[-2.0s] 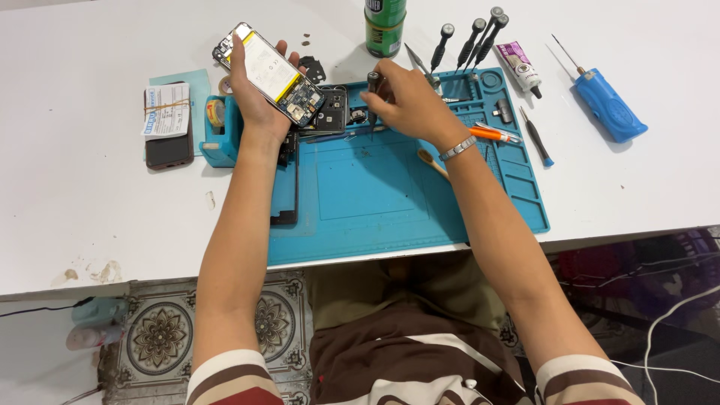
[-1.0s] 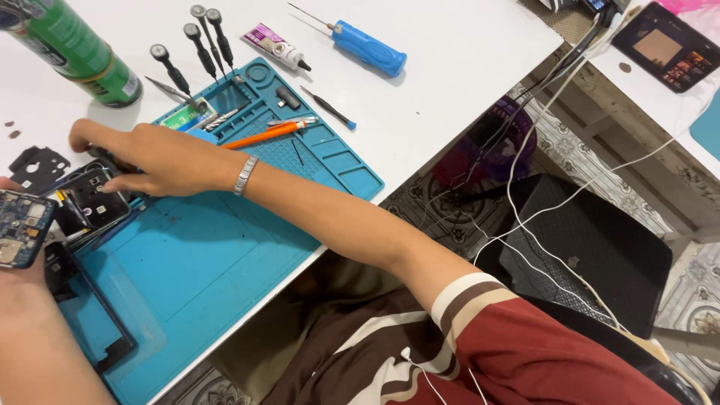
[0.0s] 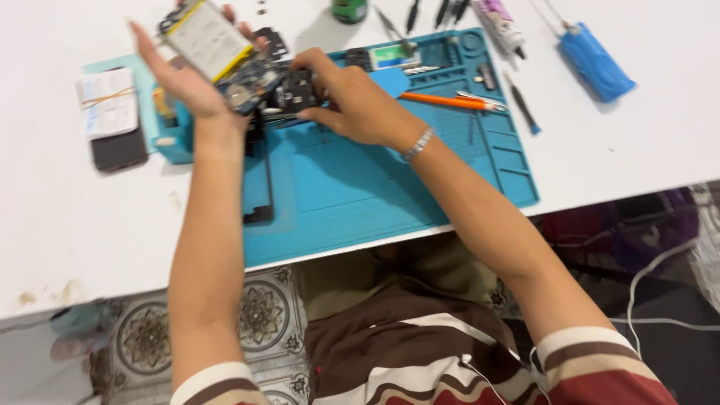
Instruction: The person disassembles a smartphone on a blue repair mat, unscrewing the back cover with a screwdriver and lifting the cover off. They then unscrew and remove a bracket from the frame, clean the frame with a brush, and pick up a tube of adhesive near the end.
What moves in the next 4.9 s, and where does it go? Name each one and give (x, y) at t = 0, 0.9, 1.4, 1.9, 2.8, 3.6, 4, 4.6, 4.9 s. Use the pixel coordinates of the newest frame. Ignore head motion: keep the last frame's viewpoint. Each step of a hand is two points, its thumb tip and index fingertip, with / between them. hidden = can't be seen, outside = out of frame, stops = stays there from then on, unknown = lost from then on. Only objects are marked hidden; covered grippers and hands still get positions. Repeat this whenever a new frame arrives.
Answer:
opened smartphone chassis with circuit board: (219, 54) (220, 48) (221, 50) (222, 50) (222, 50) (239, 49) stops
white battery with yellow edges: (209, 40) (208, 37) (211, 38) (212, 38) (213, 37) (230, 32) stops
dark grey precision screwdriver: (317, 90) (342, 74) (341, 73) (319, 95) (349, 63) (343, 71) (348, 77) (338, 95) (331, 82)
left hand: (122, 26)/outside (118, 24)/outside (124, 28)/outside (127, 32)/outside (129, 24)/outside outside stops
right hand: (302, 116)/(296, 64) (331, 88)/(329, 44) (336, 95)/(329, 54) (308, 109)/(311, 70) (337, 75)/(343, 38) (331, 83)/(336, 46) (337, 89)/(338, 54) (326, 109)/(324, 73) (319, 92)/(324, 56)

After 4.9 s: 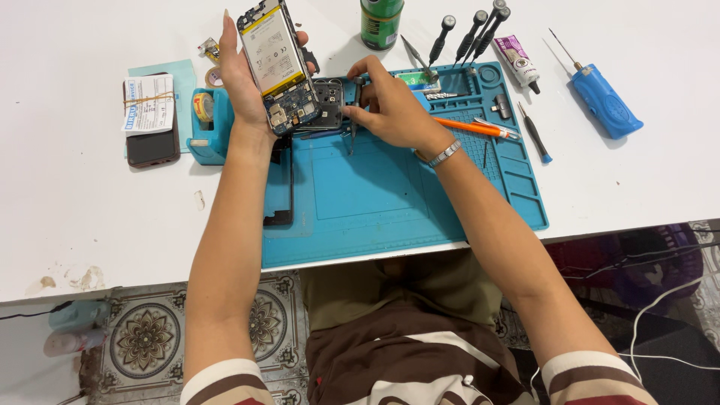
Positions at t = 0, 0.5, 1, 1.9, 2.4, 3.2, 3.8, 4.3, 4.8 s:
opened smartphone chassis with circuit board: (278, 68) (295, 73) (355, 186) (359, 195) stops
white battery with yellow edges: (272, 53) (295, 64) (365, 186) (369, 194) stops
dark grey precision screwdriver: (357, 104) (387, 66) (422, 39) (383, 64) (344, 92) (354, 90) (354, 96) (356, 88) (359, 89)
left hand: (221, 20)/(285, 15) (290, 32)/(310, 29) (387, 185)/(399, 159) (376, 182)/(370, 162) (327, 141)/(326, 121) (327, 149)/(330, 139) stops
right hand: (345, 112)/(353, 79) (370, 67)/(389, 40) (410, 33)/(437, 1) (369, 66)/(392, 35) (332, 101)/(349, 69) (340, 100)/(356, 70) (337, 105)/(352, 75) (342, 101)/(358, 71) (341, 100)/(358, 70)

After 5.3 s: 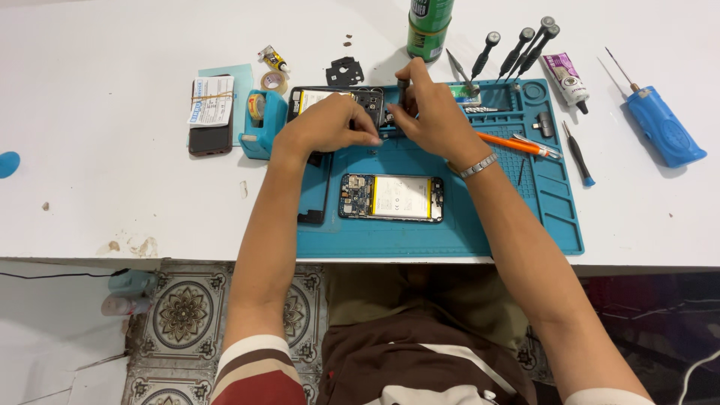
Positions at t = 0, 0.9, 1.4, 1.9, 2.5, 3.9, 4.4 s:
opened smartphone chassis with circuit board: (391, 197) (391, 197) (391, 197) (391, 197) (392, 202) (333, 183) (300, 179)
white battery with yellow edges: (402, 197) (402, 197) (402, 197) (402, 197) (406, 210) (337, 184) (311, 182)
dark grey precision screwdriver: (403, 96) (414, 74) (411, 81) (390, 137) (368, 167) hidden (425, 150)
thin blue-handled metal pry tool: hidden (389, 140) (389, 140) (389, 140) (389, 140) (373, 144) (392, 108)
black hollow plastic phone frame: (314, 183) (314, 183) (327, 171) (316, 177) (307, 177) stops
left hand: (375, 143)/(373, 136) (365, 142)/(358, 84) (333, 182)/(306, 144) (320, 197)/(303, 177) (342, 195)/(319, 178) (285, 193)/(311, 151) (301, 194)/(290, 156)
right hand: (390, 107)/(402, 79) (406, 82)/(405, 54) (405, 91)/(409, 57) (376, 178)/(391, 150) (378, 230)/(386, 180) (400, 149)/(402, 139) (395, 101)/(398, 102)

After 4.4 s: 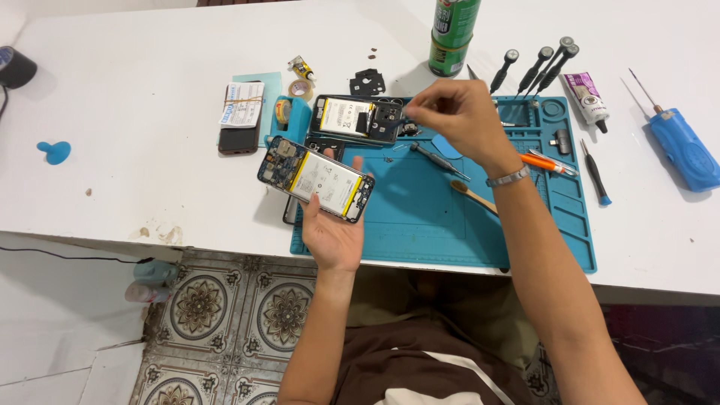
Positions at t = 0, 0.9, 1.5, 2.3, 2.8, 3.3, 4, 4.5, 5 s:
opened smartphone chassis with circuit board: (316, 180) (280, 204) (282, 202) (320, 190) (348, 193) (348, 193) (353, 195) stops
white battery with yellow edges: (326, 183) (294, 204) (298, 202) (329, 198) (355, 206) (354, 205) (358, 207) stops
thin blue-handled metal pry tool: (405, 117) (347, 187) (344, 184) (369, 155) (389, 150) (392, 150) (396, 150) (398, 152) (390, 154)
left hand: (315, 194)/(308, 159) (287, 201)/(272, 169) (296, 199)/(278, 167) (292, 190)/(329, 163) (318, 186)/(365, 172) (318, 185)/(365, 172) (323, 186)/(369, 173) stops
right hand: (411, 112)/(414, 113) (345, 190)/(356, 195) (346, 190)/(356, 191) (359, 162)/(368, 163) (377, 161)/(377, 154) (375, 161)/(382, 156) (377, 164)/(383, 156) (375, 167)/(384, 160) (366, 167)/(378, 158)

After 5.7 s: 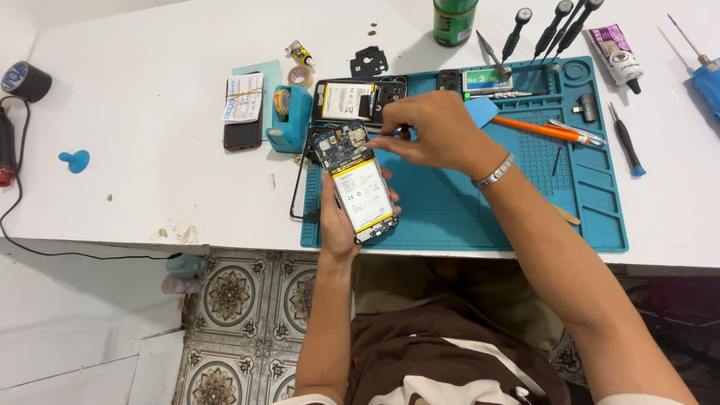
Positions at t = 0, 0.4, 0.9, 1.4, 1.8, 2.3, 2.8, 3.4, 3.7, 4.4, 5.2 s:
opened smartphone chassis with circuit board: (357, 183) (360, 183) (364, 187) (343, 174) (341, 173) (339, 178) (299, 191) (273, 214) (288, 203) (334, 183) (332, 189)
white battery with yellow edges: (363, 196) (367, 196) (370, 199) (354, 182) (355, 180) (350, 188) (380, 140) (327, 168) (330, 168) hidden hidden
thin blue-handled metal pry tool: (391, 135) (400, 134) (407, 133) (390, 142) (391, 141) (393, 143) (406, 110) (348, 139) (358, 138) (378, 144) (356, 189)
left hand: (323, 173)/(375, 161) (326, 174)/(379, 162) (328, 173)/(382, 165) (309, 178)/(348, 147) (318, 180)/(339, 148) (301, 183)/(348, 155) (267, 209)/(289, 166) (243, 238)/(266, 186) (252, 226)/(286, 173) (293, 190)/(336, 155) (302, 200)/(341, 168)
right hand: (372, 147)/(394, 138) (382, 146)/(402, 136) (387, 152)/(405, 141) (377, 154)/(383, 146) (378, 153)/(391, 146) (368, 158)/(386, 154) (383, 127)/(392, 137) (346, 157)/(355, 171) (342, 157)/(359, 172) (358, 163)/(358, 153) (343, 206)/(330, 193)

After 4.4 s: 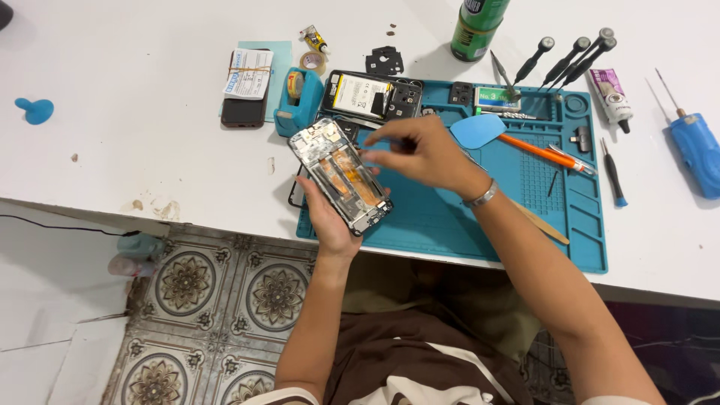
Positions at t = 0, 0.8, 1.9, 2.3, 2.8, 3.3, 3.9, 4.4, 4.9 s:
opened smartphone chassis with circuit board: (341, 177) (337, 182) (332, 174) (329, 177) (317, 179) (321, 177) (317, 164) (386, 57) (387, 57)
phone display panel with silver back: hidden hidden hidden hidden hidden hidden (308, 188) (346, 182) (325, 177)
thin blue-handled metal pry tool: (394, 144) (369, 185) (363, 176) (371, 160) (359, 181) (360, 169) (370, 159) (426, 131) (426, 130)
left hand: (298, 179)/(346, 149) (305, 190)/(348, 163) (321, 196)/(341, 156) (307, 195)/(332, 158) (289, 197)/(322, 152) (293, 190)/(323, 147) (293, 193)/(302, 155) (334, 166)/(311, 143) (323, 141)/(308, 112)
right hand: (372, 159)/(372, 149) (354, 201)/(342, 185) (355, 201)/(354, 191) (358, 180)/(367, 172) (357, 193)/(362, 185) (358, 182)/(367, 174) (357, 195)/(362, 157) (431, 86)/(392, 108) (434, 82)/(394, 99)

